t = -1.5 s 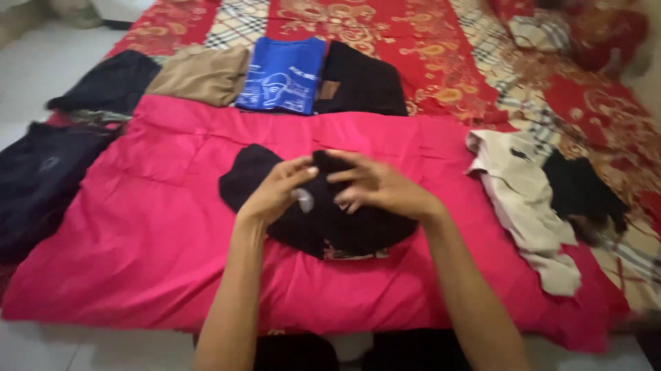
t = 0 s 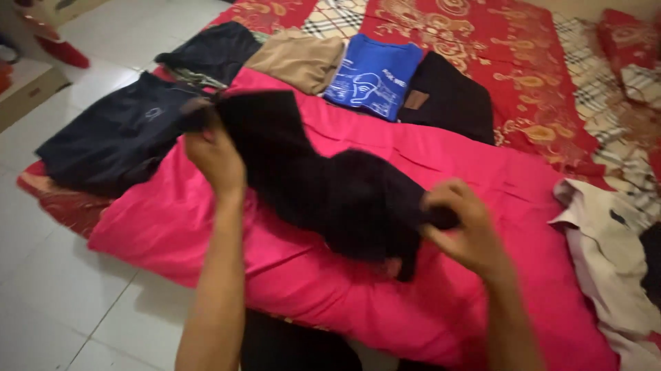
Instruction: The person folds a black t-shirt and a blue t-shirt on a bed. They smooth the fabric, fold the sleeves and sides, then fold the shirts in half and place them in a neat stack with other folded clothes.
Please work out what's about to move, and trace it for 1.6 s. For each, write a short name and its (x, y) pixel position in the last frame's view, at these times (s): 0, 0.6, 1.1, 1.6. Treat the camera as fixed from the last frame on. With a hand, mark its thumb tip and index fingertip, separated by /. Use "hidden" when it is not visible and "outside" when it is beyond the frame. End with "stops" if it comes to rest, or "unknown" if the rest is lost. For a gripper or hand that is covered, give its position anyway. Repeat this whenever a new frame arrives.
black t-shirt with red print: (322, 191) (329, 257) (324, 231) (401, 192)
left hand: (210, 126)/(213, 116) (277, 119)/(284, 105) (170, 61)/(144, 49) outside
right hand: (415, 226)/(424, 204) (402, 283)/(395, 239) (480, 257)/(474, 240) outside

